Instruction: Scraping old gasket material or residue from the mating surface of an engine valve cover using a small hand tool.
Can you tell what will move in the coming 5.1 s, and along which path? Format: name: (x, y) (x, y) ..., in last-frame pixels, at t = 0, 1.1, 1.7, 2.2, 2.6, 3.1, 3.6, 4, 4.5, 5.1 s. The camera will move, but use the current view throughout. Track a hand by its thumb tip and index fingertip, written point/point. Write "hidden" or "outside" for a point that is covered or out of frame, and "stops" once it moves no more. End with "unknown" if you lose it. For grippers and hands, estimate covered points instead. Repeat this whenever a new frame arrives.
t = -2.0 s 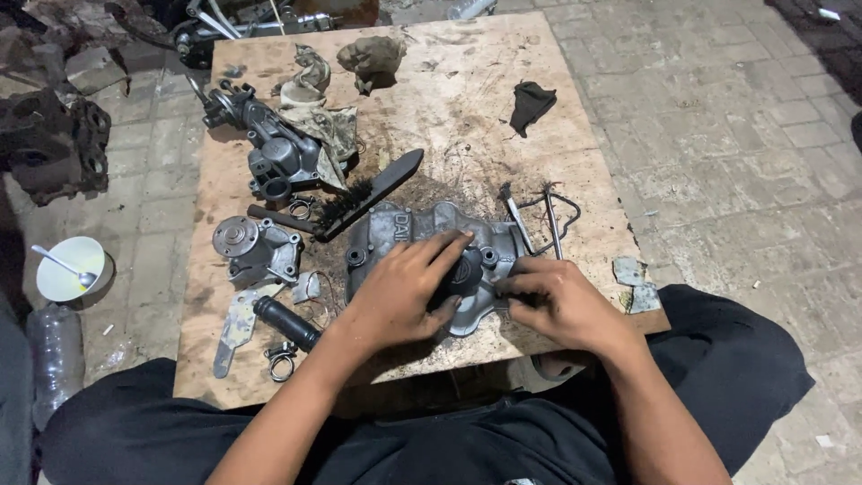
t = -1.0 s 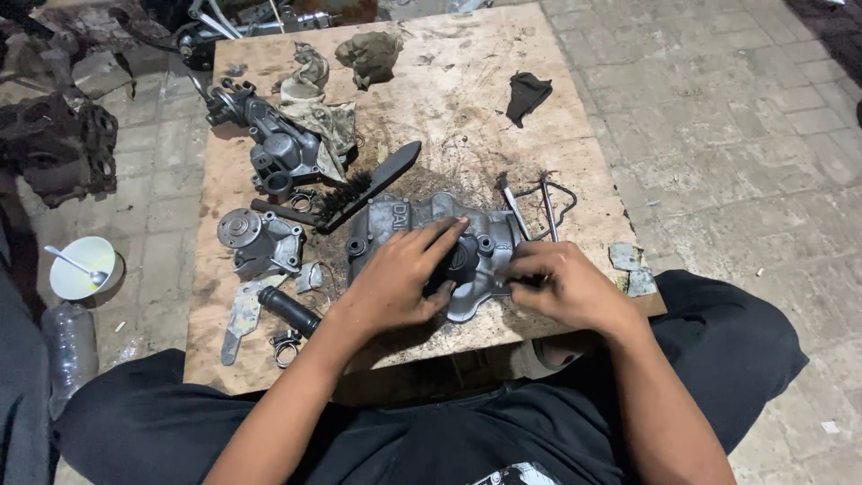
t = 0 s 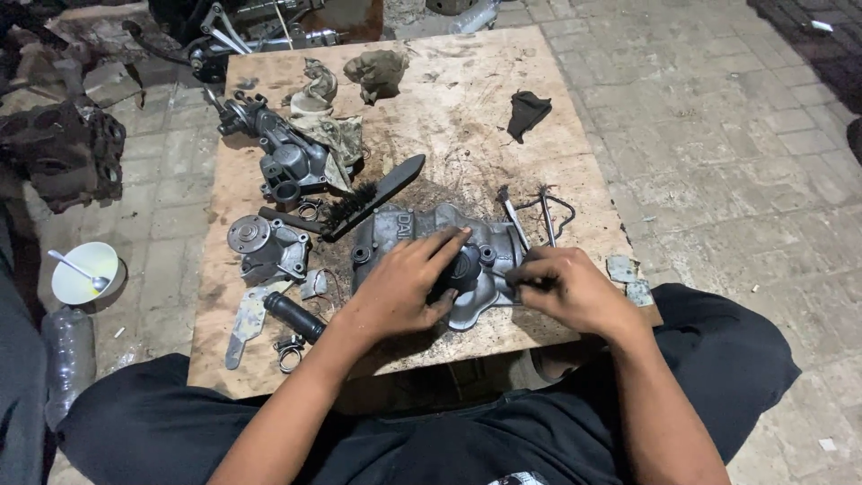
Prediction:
small metal scraper blade: (512, 283) (501, 288) (500, 279) (501, 283) (508, 280) (512, 275) (510, 281) (510, 297) (500, 287) (504, 300)
right hand: (518, 292)/(512, 286) (516, 291)/(505, 286) (513, 290)/(501, 281) (514, 292)/(502, 286) (518, 285)/(508, 278) (524, 285)/(516, 277) (520, 288)/(511, 282) (516, 306)/(507, 299) (516, 301)/(509, 294) (514, 312)/(505, 304)

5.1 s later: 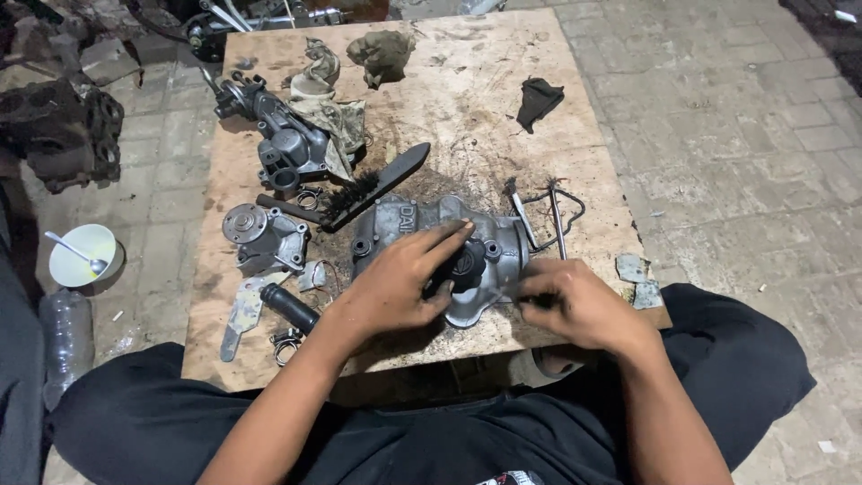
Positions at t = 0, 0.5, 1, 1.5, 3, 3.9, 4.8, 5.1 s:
small metal scraper blade: (509, 298) (511, 296) (510, 299) (509, 287) (490, 315) (491, 310) (495, 312) (503, 363)
left hand: (444, 287)/(473, 231) (445, 285)/(472, 231) (444, 285)/(473, 230) (416, 279)/(427, 223) (416, 277)/(435, 246) (417, 277)/(434, 249) (418, 280)/(433, 251) (424, 280)/(437, 242)
right hand: (519, 311)/(510, 302) (516, 307)/(511, 301) (516, 314)/(513, 305) (509, 303)/(508, 299) (505, 328)/(496, 321) (496, 322)/(491, 317) (503, 325)/(498, 316) (505, 367)/(510, 376)

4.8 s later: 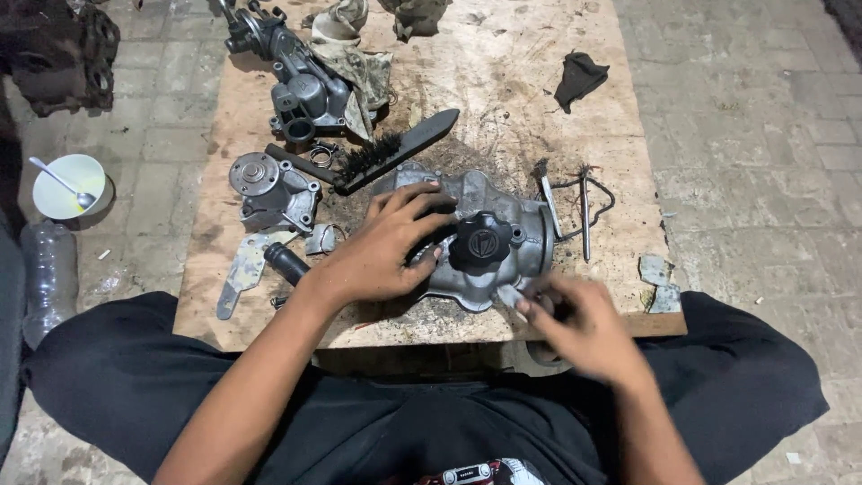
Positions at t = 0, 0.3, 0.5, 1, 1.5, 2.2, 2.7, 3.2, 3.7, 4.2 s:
small metal scraper blade: (513, 299) (510, 351) (504, 389) (519, 346) (531, 354) (500, 291) (503, 286) (505, 294) (499, 298) (499, 303)
right hand: (520, 314)/(515, 304) (512, 355)/(515, 364) (504, 383)/(497, 395) (527, 375)/(523, 352) (547, 377)/(544, 367) (516, 307)/(505, 307) (522, 310)/(506, 309) (520, 315)/(504, 308) (520, 314)/(506, 291) (515, 316)/(506, 298)

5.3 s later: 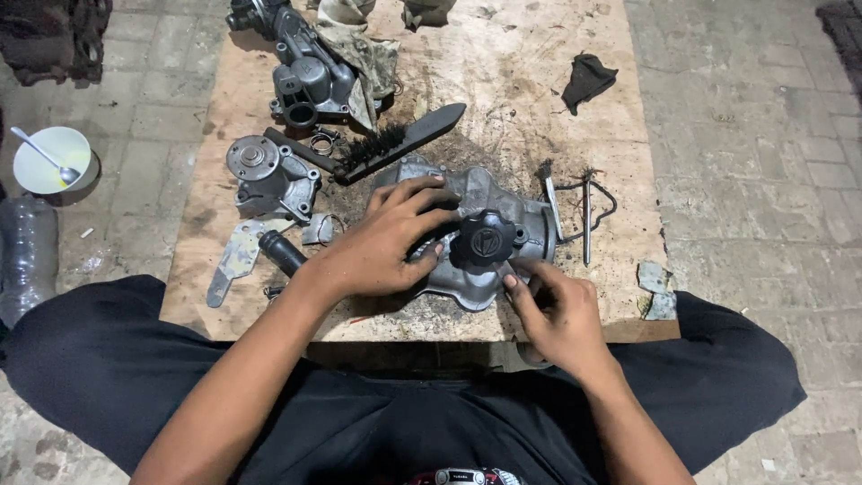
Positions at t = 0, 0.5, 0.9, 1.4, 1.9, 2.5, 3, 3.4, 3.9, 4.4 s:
right hand: (509, 281)/(508, 272) (500, 285)/(492, 278) (504, 287)/(496, 281) (504, 288)/(498, 278) (507, 284)/(499, 276) (512, 276)/(506, 264) (513, 277)/(511, 265) (514, 273)/(519, 266) (522, 268)/(530, 261) (516, 273)/(525, 264)

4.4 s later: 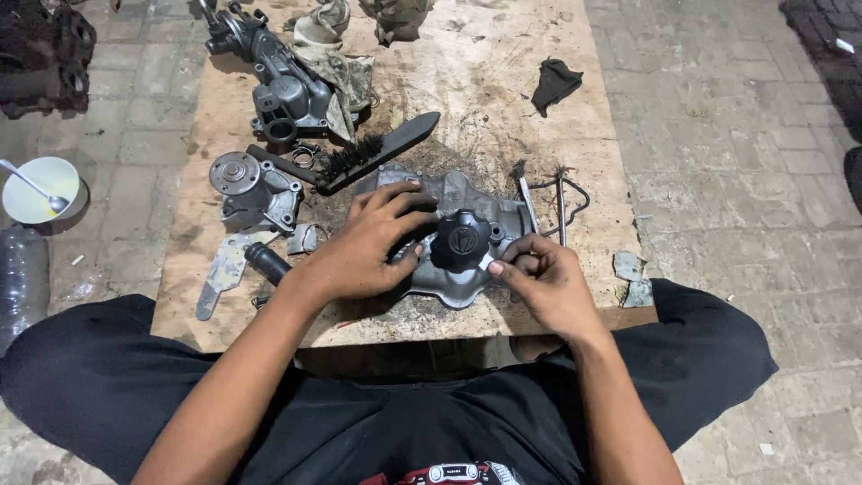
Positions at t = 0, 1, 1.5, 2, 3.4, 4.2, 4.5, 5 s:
small metal scraper blade: (489, 264) (493, 262) (485, 276) (486, 277) (475, 287) (472, 287) (478, 281) (479, 281)
right hand: (494, 271)/(503, 262) (499, 268)/(506, 262) (484, 282)/(488, 276) (488, 283)/(491, 275) (477, 295)/(471, 286) (479, 297)/(471, 286) (484, 290)/(483, 282) (485, 292)/(485, 284)

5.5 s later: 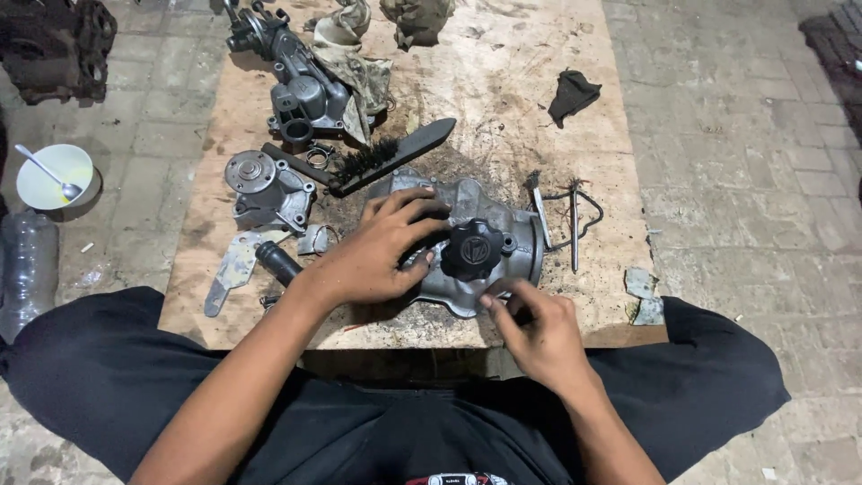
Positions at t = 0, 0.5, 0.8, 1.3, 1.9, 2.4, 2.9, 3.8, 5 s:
small metal scraper blade: (482, 294) (482, 290) (475, 296) (488, 287) (496, 281) (502, 277) (540, 248) (529, 246) (529, 246)
right hand: (484, 306)/(480, 297) (484, 303)/(479, 294) (478, 306)/(476, 298) (486, 298)/(488, 289) (496, 287)/(499, 280) (502, 287)/(511, 277) (551, 260)/(543, 247) (530, 248)/(531, 249) (534, 251)/(533, 251)

